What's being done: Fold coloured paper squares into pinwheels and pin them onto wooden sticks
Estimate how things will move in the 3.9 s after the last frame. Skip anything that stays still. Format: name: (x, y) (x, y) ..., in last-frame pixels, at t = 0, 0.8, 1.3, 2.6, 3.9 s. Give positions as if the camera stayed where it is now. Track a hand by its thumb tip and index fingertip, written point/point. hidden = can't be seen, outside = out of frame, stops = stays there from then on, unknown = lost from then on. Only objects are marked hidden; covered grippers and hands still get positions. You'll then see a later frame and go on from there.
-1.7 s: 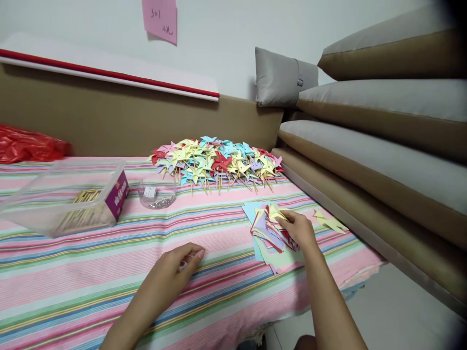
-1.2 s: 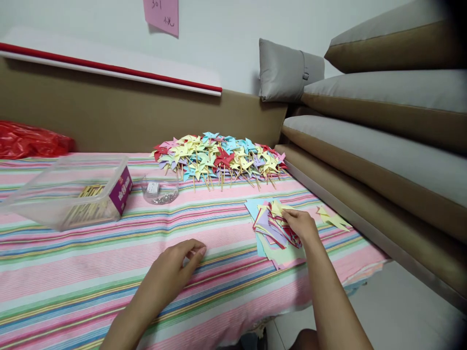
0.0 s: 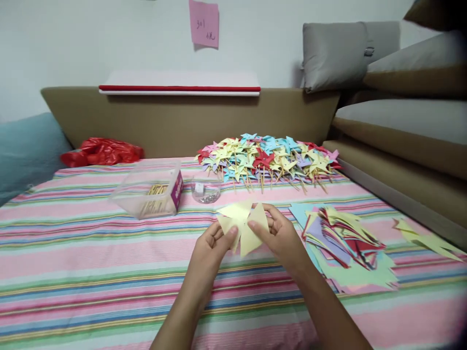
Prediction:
yellow paper pinwheel sheet: (242, 225) (223, 214) (226, 213) (228, 214) (240, 216)
left hand: (238, 225)/(240, 218) (223, 218)/(217, 206) (232, 222)/(226, 216) (230, 223)/(227, 218) (241, 233)/(240, 224)
right hand: (249, 219)/(250, 206) (235, 231)/(235, 233) (239, 224)/(240, 228) (243, 218)/(248, 215) (242, 216)/(232, 210)

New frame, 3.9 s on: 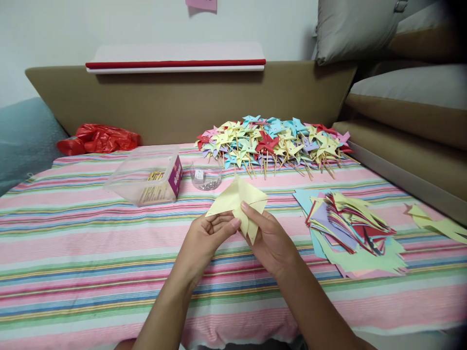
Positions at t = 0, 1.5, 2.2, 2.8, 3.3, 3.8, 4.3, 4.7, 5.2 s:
yellow paper pinwheel sheet: (239, 202) (224, 201) (229, 200) (228, 200) (230, 201) (237, 214) (249, 199) (237, 203) (216, 201)
left hand: (241, 221)/(240, 211) (227, 209)/(226, 206) (232, 211)/(231, 207) (230, 210)/(229, 215) (230, 210)/(230, 216) (240, 219)/(234, 229) (240, 218)/(234, 203) (232, 209)/(232, 206) (212, 202)/(215, 203)
right hand: (242, 202)/(231, 196) (235, 212)/(235, 214) (235, 211)/(239, 215) (233, 211)/(237, 217) (232, 211)/(237, 219) (246, 215)/(238, 210) (250, 201)/(244, 198) (234, 208)/(231, 203) (232, 224)/(228, 214)

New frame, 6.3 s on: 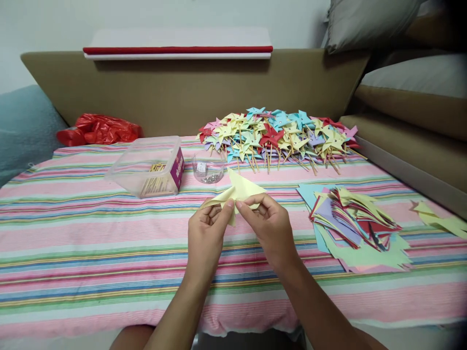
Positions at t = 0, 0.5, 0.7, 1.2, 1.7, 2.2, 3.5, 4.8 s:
yellow paper pinwheel sheet: (237, 193) (240, 192) (239, 192) (242, 200) (247, 214) (241, 202) (218, 197) (229, 196)
left hand: (235, 202)/(234, 203) (237, 203)/(236, 195) (238, 202)/(235, 203) (236, 204)/(231, 216) (247, 217)/(233, 230) (246, 215)/(242, 203) (215, 195)/(217, 198) (235, 201)/(234, 205)
right hand: (237, 202)/(244, 207) (239, 202)/(246, 205) (238, 201)/(247, 206) (251, 197)/(254, 187) (242, 215)/(237, 214) (247, 199)/(236, 202) (249, 199)/(260, 184) (240, 203)/(244, 208)

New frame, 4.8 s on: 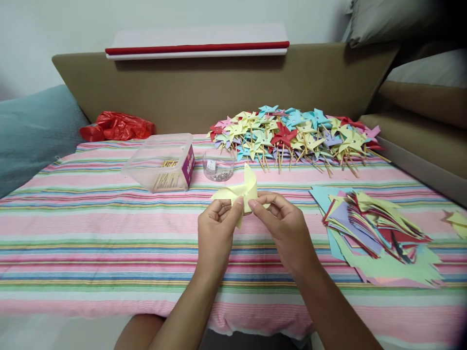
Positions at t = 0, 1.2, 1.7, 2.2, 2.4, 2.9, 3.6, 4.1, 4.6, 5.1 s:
yellow paper pinwheel sheet: (240, 193) (243, 195) (242, 195) (233, 194) (228, 193) (131, 172) (75, 187) (68, 189) (69, 187) (92, 172)
left hand: (247, 198)/(244, 203) (247, 198)/(244, 204) (246, 199)/(244, 205) (236, 194)/(233, 200) (229, 192)/(227, 198) (128, 177)/(125, 169) (70, 191)/(67, 182) (65, 191)/(57, 184) (65, 191)/(58, 183) (88, 175)/(82, 168)
right hand: (251, 201)/(255, 206) (247, 201)/(255, 204) (248, 202)/(254, 205) (244, 209)/(244, 210) (244, 208)/(248, 200) (235, 179)/(237, 178) (214, 175)/(216, 172) (215, 176)/(217, 173) (213, 174)/(215, 171) (264, 206)/(265, 204)

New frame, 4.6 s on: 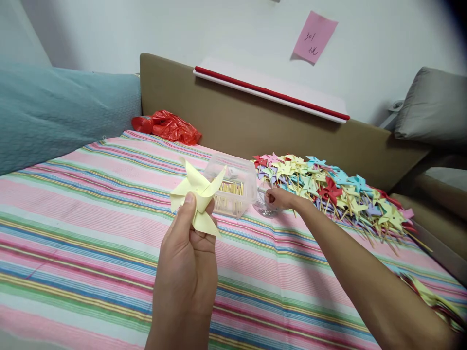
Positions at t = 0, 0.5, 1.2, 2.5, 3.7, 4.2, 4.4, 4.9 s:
yellow paper pinwheel sheet: (198, 194) (243, 192) (317, 221) (386, 270) (399, 284) (399, 284) (400, 284) (406, 288)
small metal pin: hidden hidden (354, 273) (390, 292) (403, 298) hidden hidden hidden
left hand: (191, 197)/(192, 188) (236, 193)/(240, 186) (314, 221)/(318, 217) (400, 283)/(379, 285) (411, 298)/(398, 302) (413, 302)/(400, 304) (416, 304)/(401, 302) (408, 301)/(392, 305)
right hand: (262, 203)/(262, 199) (336, 263)/(340, 261) (377, 288)/(357, 268) (401, 297)/(399, 299) (418, 304)/(405, 302) (419, 302)/(407, 305) (419, 304)/(406, 306) (428, 306)/(402, 280)

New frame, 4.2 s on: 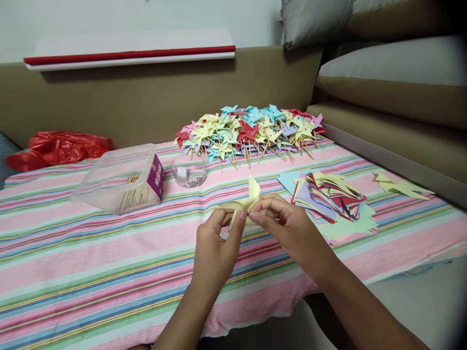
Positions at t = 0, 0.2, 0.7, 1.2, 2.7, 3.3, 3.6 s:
yellow paper pinwheel sheet: (242, 204) (243, 204) (247, 205) (251, 207) (246, 221) (248, 227) (230, 203)
left hand: (246, 214)/(246, 219) (249, 215)/(247, 217) (246, 215)/(244, 222) (245, 216)/(246, 216) (237, 220)/(246, 213) (234, 224)/(249, 218) (225, 210)/(226, 206)
right hand: (252, 211)/(251, 217) (252, 213)/(252, 217) (253, 212)/(250, 198) (252, 212)/(252, 214) (258, 217)/(250, 217) (260, 220)/(250, 219) (236, 206)/(235, 210)

